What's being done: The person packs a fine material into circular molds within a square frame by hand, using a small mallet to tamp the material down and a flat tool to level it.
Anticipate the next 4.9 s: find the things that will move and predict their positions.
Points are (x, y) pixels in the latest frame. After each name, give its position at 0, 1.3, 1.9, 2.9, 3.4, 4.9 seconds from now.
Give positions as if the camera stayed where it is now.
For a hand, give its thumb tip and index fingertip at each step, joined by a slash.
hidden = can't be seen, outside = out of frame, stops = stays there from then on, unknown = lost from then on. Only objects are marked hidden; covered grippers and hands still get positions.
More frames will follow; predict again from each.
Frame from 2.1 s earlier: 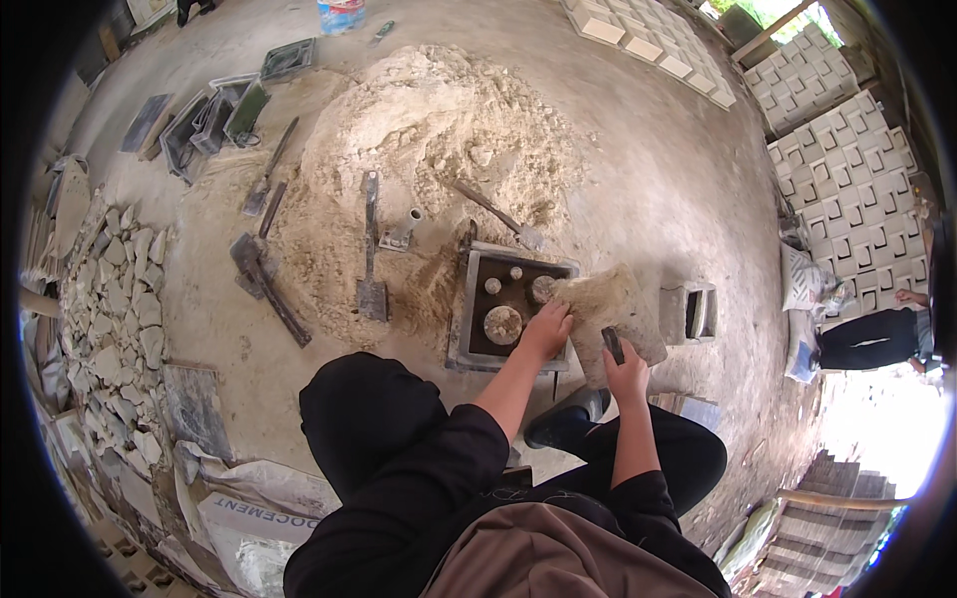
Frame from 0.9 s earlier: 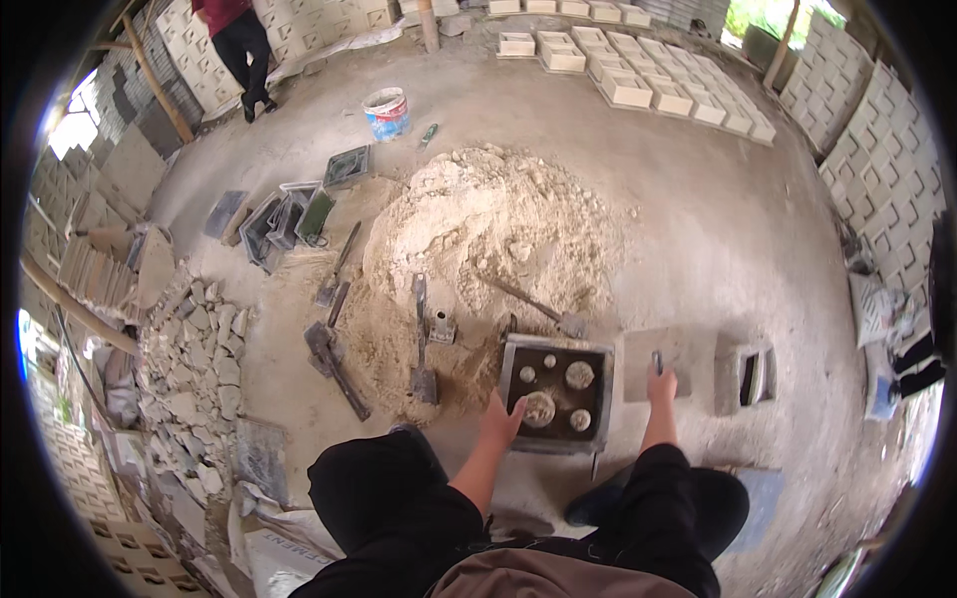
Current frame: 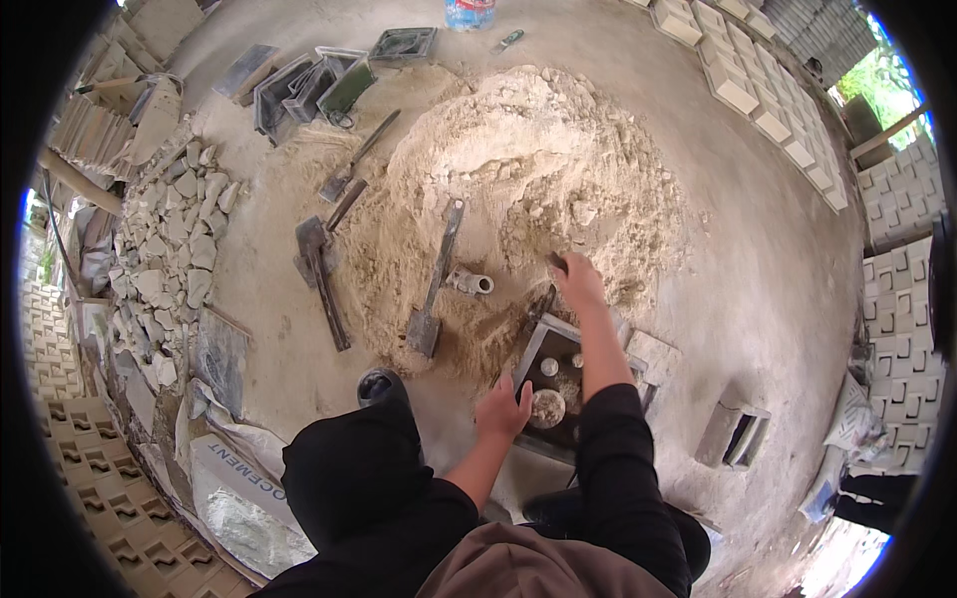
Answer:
small wooden-handled tamping mallet: (574, 278) (576, 457) (590, 459) (588, 411) (604, 442) (605, 429)
left hand: (528, 386)/(509, 385) (497, 375)/(500, 379) (497, 379)/(501, 385) (494, 382)/(496, 386) (496, 380)/(497, 386) (489, 386)/(489, 392)
right hand: (561, 269)/(569, 258) (616, 372)/(601, 401) (629, 394)/(615, 425) (609, 374)/(598, 403) (611, 398)/(600, 424) (609, 397)/(606, 424)

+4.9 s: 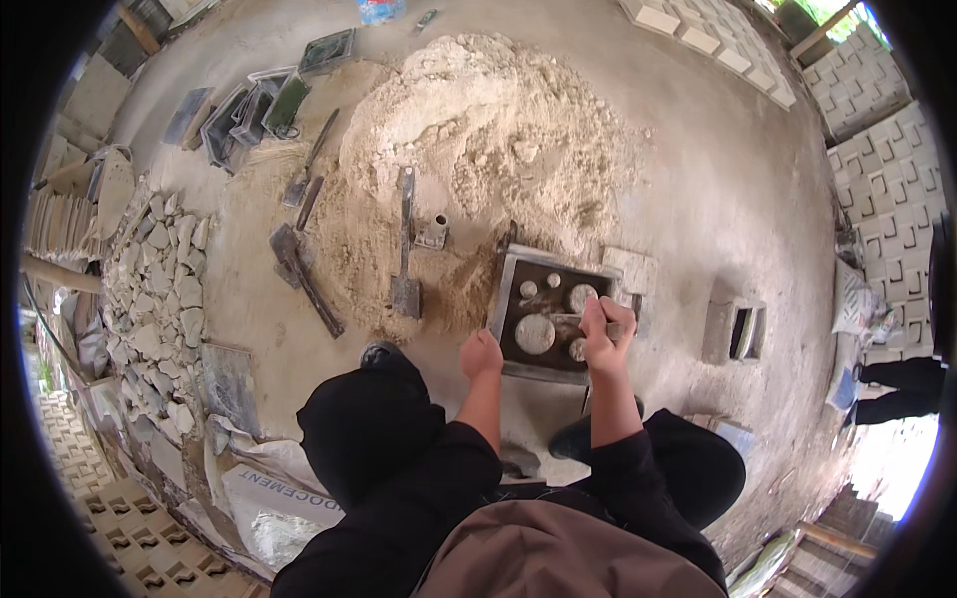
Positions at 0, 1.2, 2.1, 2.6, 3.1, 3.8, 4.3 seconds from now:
small wooden-handled tamping mallet: (589, 323) (611, 330) (614, 321) (614, 311) (619, 312) stops
left hand: (484, 332)/(486, 340) (484, 330)/(484, 336) (574, 369)/(579, 338) (566, 370)/(571, 332) (579, 385)/(588, 350) (581, 339)/(583, 292) (568, 343)/(571, 310)
right hand: (590, 301)/(595, 328) (623, 321)/(621, 346) (618, 288)/(614, 307) (611, 285)/(609, 301) (616, 271)/(614, 288) (638, 276)/(632, 295) (631, 276)/(627, 295)

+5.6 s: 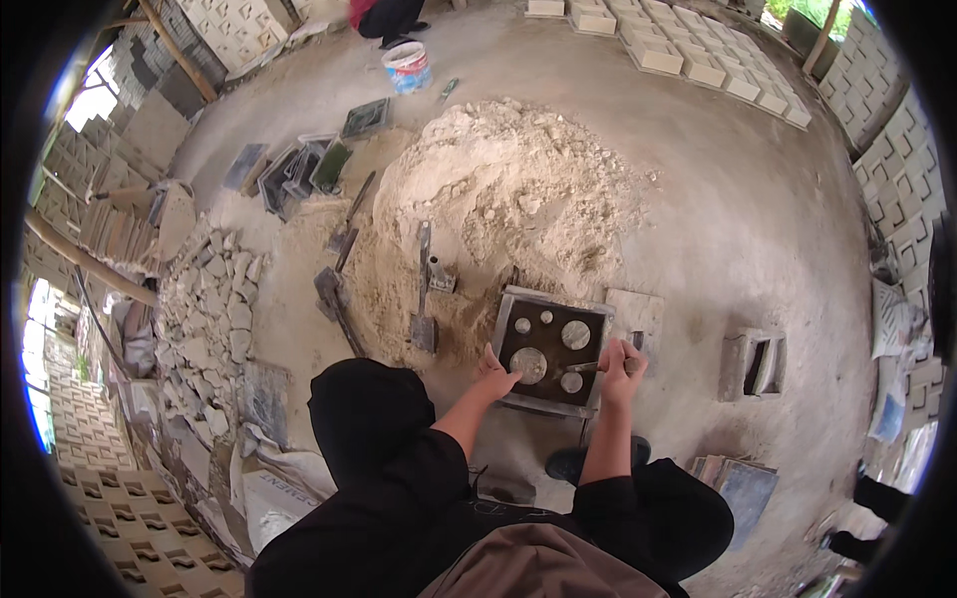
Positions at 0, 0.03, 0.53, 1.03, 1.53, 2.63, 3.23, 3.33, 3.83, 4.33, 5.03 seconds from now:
small wooden-handled tamping mallet: (600, 366) (593, 368) (606, 360) (581, 363) (564, 362) (566, 382) (569, 375) (562, 374) (570, 355) (575, 353) (580, 349)
right hand: (613, 338)/(607, 363) (611, 340)/(606, 365) (629, 338)/(617, 361) (597, 344)/(596, 365) (564, 352)/(570, 368) (565, 368)/(571, 387) (578, 363)/(573, 384) (566, 362)/(566, 379) (571, 342)/(573, 362) (578, 335)/(576, 355) (596, 320)/(590, 344)

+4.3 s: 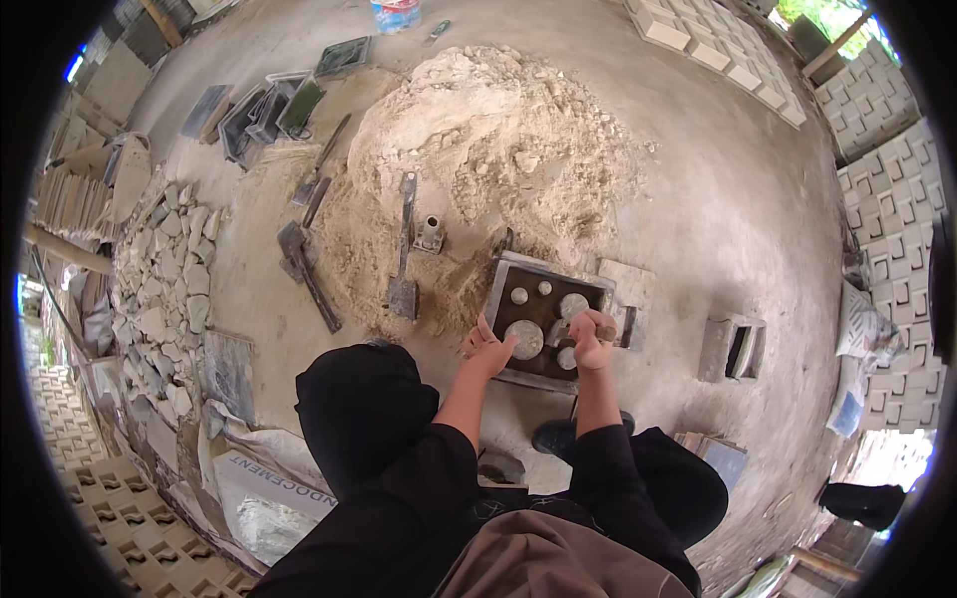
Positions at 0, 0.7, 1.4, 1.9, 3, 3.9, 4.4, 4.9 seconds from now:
small wooden-handled tamping mallet: (577, 332) (581, 327) (605, 323) (601, 349) (592, 332) (578, 298) (578, 290) (578, 285)
right hand: (582, 313)/(578, 334) (600, 297)/(593, 323) (605, 302)/(607, 324) (595, 329)/(597, 352) (585, 326)/(589, 338) (585, 284)/(582, 301) (586, 267)/(582, 281) (588, 269)/(585, 284)

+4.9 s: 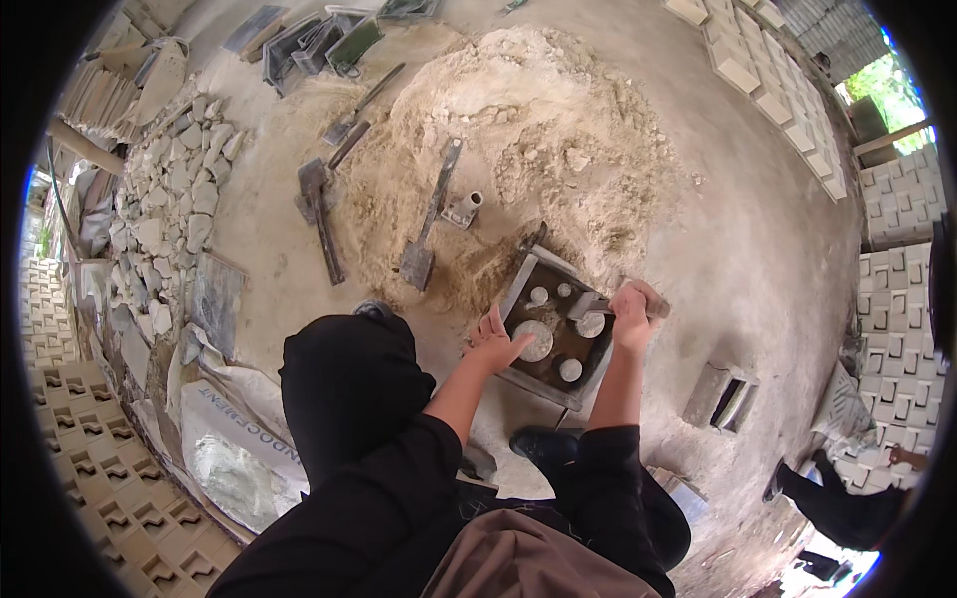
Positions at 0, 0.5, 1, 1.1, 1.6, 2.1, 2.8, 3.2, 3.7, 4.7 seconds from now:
small wooden-handled tamping mallet: (615, 305) (598, 329) (601, 353) (599, 353) (595, 344) (593, 344) (584, 314) (582, 308) (604, 330) (576, 378)
right hand: (629, 291)/(621, 305) (597, 315)/(597, 332) (598, 346)/(597, 359) (596, 347)/(595, 360) (592, 342)/(600, 350) (592, 339)/(588, 348) (587, 303)/(581, 315) (583, 294)/(582, 310) (614, 314)/(606, 329) (584, 362)/(578, 376)

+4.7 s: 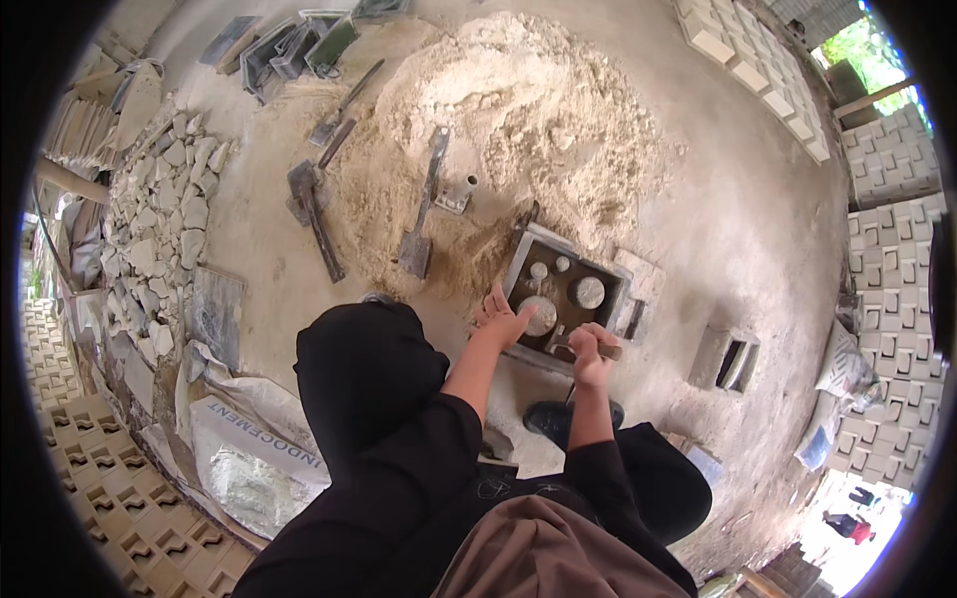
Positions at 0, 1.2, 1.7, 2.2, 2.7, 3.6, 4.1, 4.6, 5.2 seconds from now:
small wooden-handled tamping mallet: (579, 345) (575, 345) (580, 346) (577, 343) (581, 322) (580, 271) (571, 246) (580, 244) (571, 236)
right hand: (584, 329)/(580, 344) (575, 329)/(570, 345) (587, 334)/(581, 350) (580, 325)/(577, 344) (586, 307)/(578, 321) (583, 242)/(582, 270) (567, 212)/(567, 241) (578, 215)/(582, 242) (564, 217)/(574, 235)

